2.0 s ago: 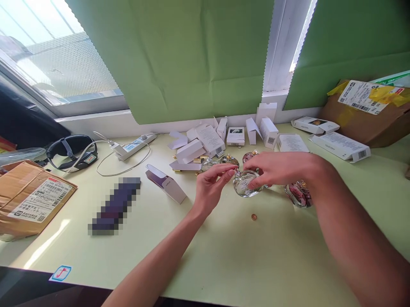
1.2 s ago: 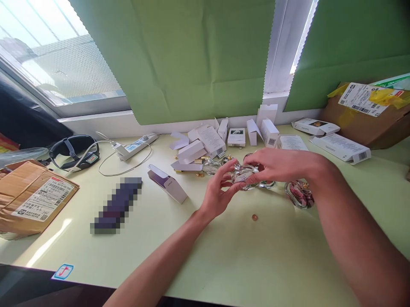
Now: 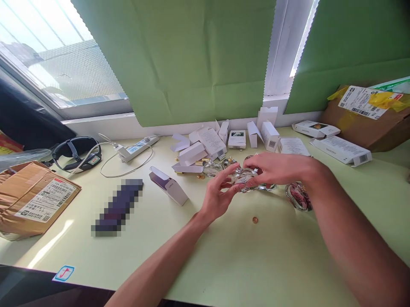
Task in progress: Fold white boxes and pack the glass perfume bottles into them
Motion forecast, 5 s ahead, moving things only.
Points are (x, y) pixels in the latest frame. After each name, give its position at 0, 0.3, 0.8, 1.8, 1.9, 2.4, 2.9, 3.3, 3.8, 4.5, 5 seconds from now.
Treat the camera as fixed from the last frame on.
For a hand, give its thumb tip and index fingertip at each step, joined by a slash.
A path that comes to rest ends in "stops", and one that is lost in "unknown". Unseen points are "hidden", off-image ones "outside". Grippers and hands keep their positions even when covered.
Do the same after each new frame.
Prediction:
clear glass perfume bottle: (245, 180) (243, 179) (239, 182) (239, 184) (239, 184) (239, 184) (239, 184) (239, 184) (239, 184) (236, 183) (235, 184)
silver bottle cap: hidden hidden hidden hidden hidden hidden hidden (236, 159) (238, 163) (239, 168) (237, 173)
left hand: (243, 186)/(238, 165) (242, 186)/(238, 166) (241, 187)/(241, 171) (201, 161)/(203, 156) (203, 162)/(201, 154) (220, 149)/(225, 146) (227, 146)/(231, 143) (242, 160)/(239, 142) (246, 172)/(241, 152) (242, 187)/(236, 167) (239, 186)/(236, 169)
right hand: (247, 186)/(250, 179) (247, 186)/(246, 178) (257, 171)/(252, 168) (255, 163)/(251, 163) (257, 162)/(252, 161) (273, 152)/(265, 149) (272, 152)/(265, 150) (263, 158)/(254, 152) (245, 169)/(238, 164) (242, 167)/(235, 168) (240, 174)/(233, 174)

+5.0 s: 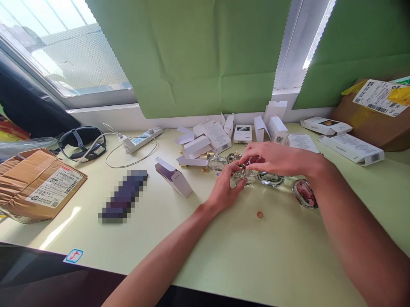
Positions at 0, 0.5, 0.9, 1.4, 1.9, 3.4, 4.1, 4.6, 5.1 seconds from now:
clear glass perfume bottle: (241, 178) (240, 177) (240, 177) (240, 177) (240, 177) (244, 179) (270, 158) (239, 161) (238, 163)
white perfume box: (176, 178) (176, 178) (176, 178) (176, 178) (176, 178) (176, 178) (236, 178) (242, 181) (241, 181)
silver bottle cap: (244, 167) (243, 168) (242, 169) (242, 169) (244, 169) hidden (296, 134) (257, 146) (255, 150)
left hand: (245, 181)/(242, 164) (245, 181)/(241, 164) (244, 181)/(241, 163) (246, 181)/(240, 163) (245, 181)/(241, 162) (160, 183)/(161, 174) (230, 177)/(229, 171) (236, 182)/(234, 173) (236, 181)/(230, 165)
right hand: (247, 168)/(239, 168) (247, 168)/(239, 167) (246, 168)/(239, 167) (245, 169)/(240, 168) (247, 171)/(241, 169) (245, 181)/(237, 175) (281, 155)/(268, 127) (249, 163)/(242, 150) (248, 164)/(240, 153)

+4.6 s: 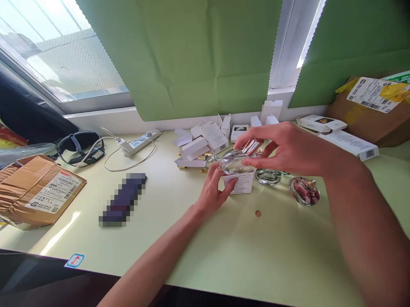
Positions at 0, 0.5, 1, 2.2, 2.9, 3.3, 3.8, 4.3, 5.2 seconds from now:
clear glass perfume bottle: (234, 162) (233, 163) (234, 163) (231, 167) (231, 169) (231, 171) hidden hidden hidden
silver bottle cap: (251, 147) (250, 151) (250, 153) (245, 159) (243, 161) (240, 164) (237, 169) stops
left hand: (234, 182)/(231, 174) (234, 181)/(228, 166) (233, 181)/(224, 163) (234, 181)/(224, 162) (231, 179)/(227, 164) (232, 180)/(229, 165) (232, 179)/(228, 170) (232, 180)/(228, 167) (224, 175)/(225, 160)
right hand: (244, 164)/(237, 151) (243, 165)/(235, 154) (242, 165)/(235, 156) (239, 164)/(230, 160) (238, 169)/(230, 165) (236, 173)/(230, 167) (234, 174)/(231, 178) (239, 179)/(233, 185) (250, 163)/(245, 157)

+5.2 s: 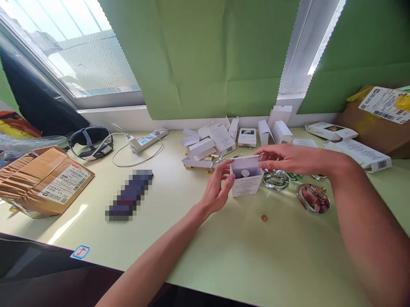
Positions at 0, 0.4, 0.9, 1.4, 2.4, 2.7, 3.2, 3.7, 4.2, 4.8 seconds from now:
left hand: (233, 176)/(234, 162) (235, 176)/(233, 161) (234, 176)/(237, 172) (235, 176)/(238, 178) (235, 175)/(241, 171) (235, 175)/(241, 172) (230, 175)/(242, 172) (237, 175)/(243, 173) (236, 175)/(242, 169) (237, 175)/(241, 168)
right hand: (260, 166)/(255, 160) (255, 175)/(257, 172) (257, 168)/(251, 166) (256, 173)/(253, 172) (262, 177)/(251, 165) (256, 174)/(248, 170) (255, 175)/(247, 176) (253, 176)/(246, 174) (254, 176)/(249, 176) (254, 173)/(251, 175)

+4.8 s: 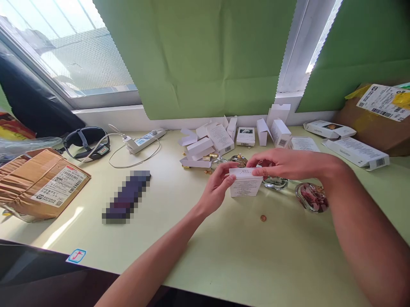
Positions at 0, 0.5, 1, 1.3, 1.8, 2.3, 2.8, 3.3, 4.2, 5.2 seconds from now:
left hand: (236, 175)/(239, 167) (236, 176)/(240, 168) (234, 177)/(239, 166) (233, 178)/(240, 167) (244, 190)/(251, 176) (240, 185)/(248, 178) (240, 185)/(249, 179) (231, 172)/(234, 164) (235, 174)/(238, 166) (235, 174)/(241, 168)
right hand: (253, 173)/(250, 175) (252, 176)/(247, 173) (252, 177)/(247, 173) (252, 177)/(246, 173) (249, 169)/(245, 162) (250, 175)/(245, 165) (250, 175)/(244, 166) stops

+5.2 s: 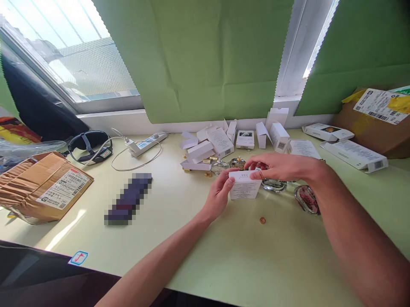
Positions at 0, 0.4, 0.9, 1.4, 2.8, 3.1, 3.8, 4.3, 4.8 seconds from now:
white perfume box: (244, 185) (244, 185) (244, 185) (243, 185) (240, 182) (242, 184) (236, 177) (159, 143) (169, 159)
left hand: (234, 177)/(240, 170) (233, 176)/(238, 169) (237, 180)/(237, 169) (231, 175)/(235, 172) (227, 181)/(236, 170) (229, 184)/(236, 170) (221, 167)/(236, 168) (144, 135)/(153, 139) (160, 149)/(166, 155)
right hand: (250, 178)/(244, 172) (250, 176)/(244, 168) (256, 179)/(248, 164) (249, 186)/(246, 182) (247, 184)/(239, 159) (252, 192)/(240, 158) (258, 178)/(245, 150) (290, 150)/(279, 136) unknown

